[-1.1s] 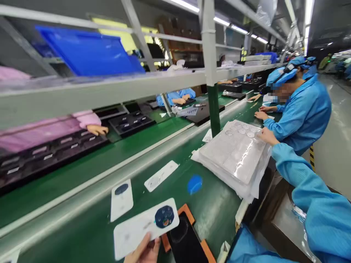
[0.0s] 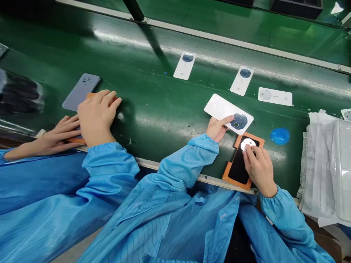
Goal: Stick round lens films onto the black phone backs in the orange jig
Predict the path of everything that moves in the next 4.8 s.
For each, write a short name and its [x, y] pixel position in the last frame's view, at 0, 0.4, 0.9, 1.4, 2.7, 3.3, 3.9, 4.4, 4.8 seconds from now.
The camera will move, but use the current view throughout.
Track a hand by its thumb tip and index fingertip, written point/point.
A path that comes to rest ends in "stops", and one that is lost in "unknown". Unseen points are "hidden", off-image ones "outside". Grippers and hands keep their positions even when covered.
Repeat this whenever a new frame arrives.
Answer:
white phone back cover: [229, 114] [231, 118] [234, 122] [244, 126] [249, 123] [254, 134] [256, 137] [242, 119] [246, 119]
round blue protective film: [239, 121] [240, 128] [243, 133] hidden [273, 131] hidden hidden [279, 137] [281, 137]
left hand: [236, 116]/[231, 108] [240, 121]/[235, 114] [244, 125]/[239, 120] [248, 130]/[252, 127] [244, 126]/[248, 123] [251, 141]/[257, 134] [253, 148]/[260, 130] [236, 119]/[243, 119] [245, 126]/[249, 122]
right hand: [246, 153]/[245, 145] [247, 154]/[247, 148] [251, 145]/[251, 140] [254, 131]/[253, 132] [281, 137]/[279, 138] [260, 134]/[258, 131] [264, 135]/[259, 134] [286, 137]/[284, 136] [293, 145]/[296, 141]

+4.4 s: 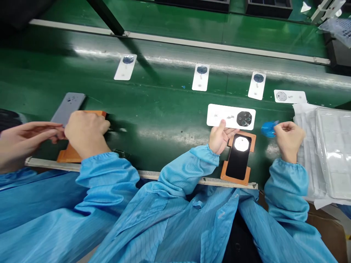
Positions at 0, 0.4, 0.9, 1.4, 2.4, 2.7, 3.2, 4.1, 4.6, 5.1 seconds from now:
white phone back cover: [231, 117] [239, 117] [254, 156] [249, 154] [245, 152] [249, 157] [281, 163] [293, 93] [272, 91] [272, 91]
white phone back cover: [257, 85] [257, 85] [257, 85] [257, 85] [257, 85] [257, 85] [257, 85] hidden hidden [289, 75]
round white lens film: [241, 144] [241, 144] hidden hidden hidden hidden hidden [266, 102] [263, 91] [263, 91]
left hand: [225, 118]/[232, 117] [233, 124]/[237, 119] [235, 155]/[246, 150] [230, 153]/[237, 147] [226, 160]/[236, 154] [229, 161]/[238, 150] [267, 162]/[267, 163] [253, 120]/[247, 120] [245, 117]/[242, 122] [239, 113]/[242, 109]
right hand: [274, 129]/[273, 128] [281, 135]/[283, 131] [255, 158]/[247, 149] [253, 156]/[245, 149] [247, 162]/[241, 148] [252, 166]/[242, 155] [275, 157]/[270, 157] [259, 106]/[262, 104] unknown

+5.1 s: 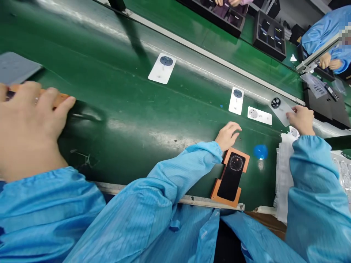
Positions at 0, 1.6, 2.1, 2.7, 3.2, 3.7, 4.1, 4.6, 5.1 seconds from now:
white phone back cover: [282, 111] [248, 131] [242, 121] [253, 125] [258, 140] [259, 143] [261, 147] [265, 150] [248, 126]
round white lens film: hidden [316, 162] [236, 164] [242, 167] stops
round blue protective film: [276, 103] [240, 143] [237, 135] [249, 139] hidden hidden hidden [265, 156] [261, 151]
left hand: [239, 134]/[242, 130] [251, 138]/[245, 136] [248, 127]/[243, 124] [255, 136]/[250, 132] [261, 146]/[258, 143] [261, 148]/[259, 144] [265, 151]/[263, 146] [262, 154]/[264, 145] [247, 127]/[247, 130]
right hand: [285, 115]/[286, 115] [292, 168]/[295, 159] [240, 174]/[232, 163] [252, 163]/[251, 158] [260, 146]/[259, 147] [261, 146]/[259, 145] [262, 145]/[260, 145] [264, 145]/[261, 146] [267, 152]/[268, 156]

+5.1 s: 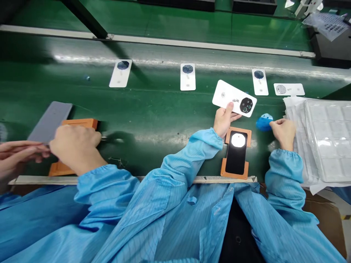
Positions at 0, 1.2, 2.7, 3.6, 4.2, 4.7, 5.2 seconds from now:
white phone back cover: [234, 99] [234, 152] [276, 142] [277, 147] [281, 72] [264, 88] [264, 88]
white phone back cover: [260, 82] [260, 82] [260, 82] [260, 82] [260, 82] [260, 82] [281, 72]
round white lens film: [238, 140] hidden [261, 145] [261, 105] [261, 81] [255, 88] [255, 88]
left hand: [235, 101]/[240, 104] [226, 150]/[233, 145] [261, 153]/[256, 140] [269, 153]/[268, 152] [245, 104]/[239, 105] [237, 111]/[235, 114] [235, 103]/[232, 107]
right hand: [271, 123]/[272, 125] [249, 152]/[241, 146] [276, 145]/[274, 144] [277, 148]/[267, 145] [262, 90]/[263, 92] [295, 64]/[295, 66] [298, 65]/[298, 63]

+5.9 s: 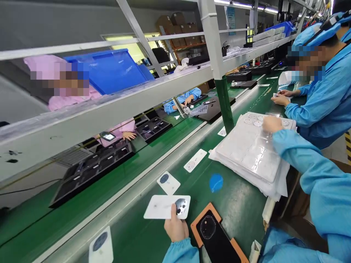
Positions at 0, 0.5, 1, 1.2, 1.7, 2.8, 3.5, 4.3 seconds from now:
white phone back cover: [167, 207] [174, 206] [176, 205] [176, 202] [174, 199] [192, 197] [199, 194] [203, 196]
round white lens film: hidden hidden [205, 219] [207, 230] [208, 228] [211, 225] stops
round blue protective film: [180, 207] [186, 212] [187, 206] [188, 205] [187, 198] [198, 187] hidden hidden
left hand: [173, 204]/[171, 203] [183, 202]/[179, 202] [173, 203]/[177, 201] [174, 202]/[179, 199] [180, 199]/[184, 200] [190, 200]/[195, 193] [199, 202]/[199, 189] [206, 204]/[201, 187]

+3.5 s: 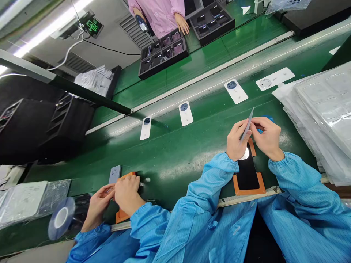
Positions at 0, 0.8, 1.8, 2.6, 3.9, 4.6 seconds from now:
white phone back cover: [247, 125] [251, 129] [251, 129] [237, 157] [245, 166] [268, 131]
round white lens film: [245, 153] [245, 153] [245, 153] [245, 153] hidden [251, 143]
left hand: [250, 132]/[251, 121] [256, 138]/[254, 120] [254, 141]/[252, 123] [235, 162]/[239, 150] [238, 172]/[241, 160] [253, 147]/[246, 143]
right hand: [251, 124]/[247, 124] [253, 123]/[248, 123] [256, 128]/[251, 127] [270, 132]/[271, 134] [255, 169]/[246, 158] [266, 140]/[267, 136]

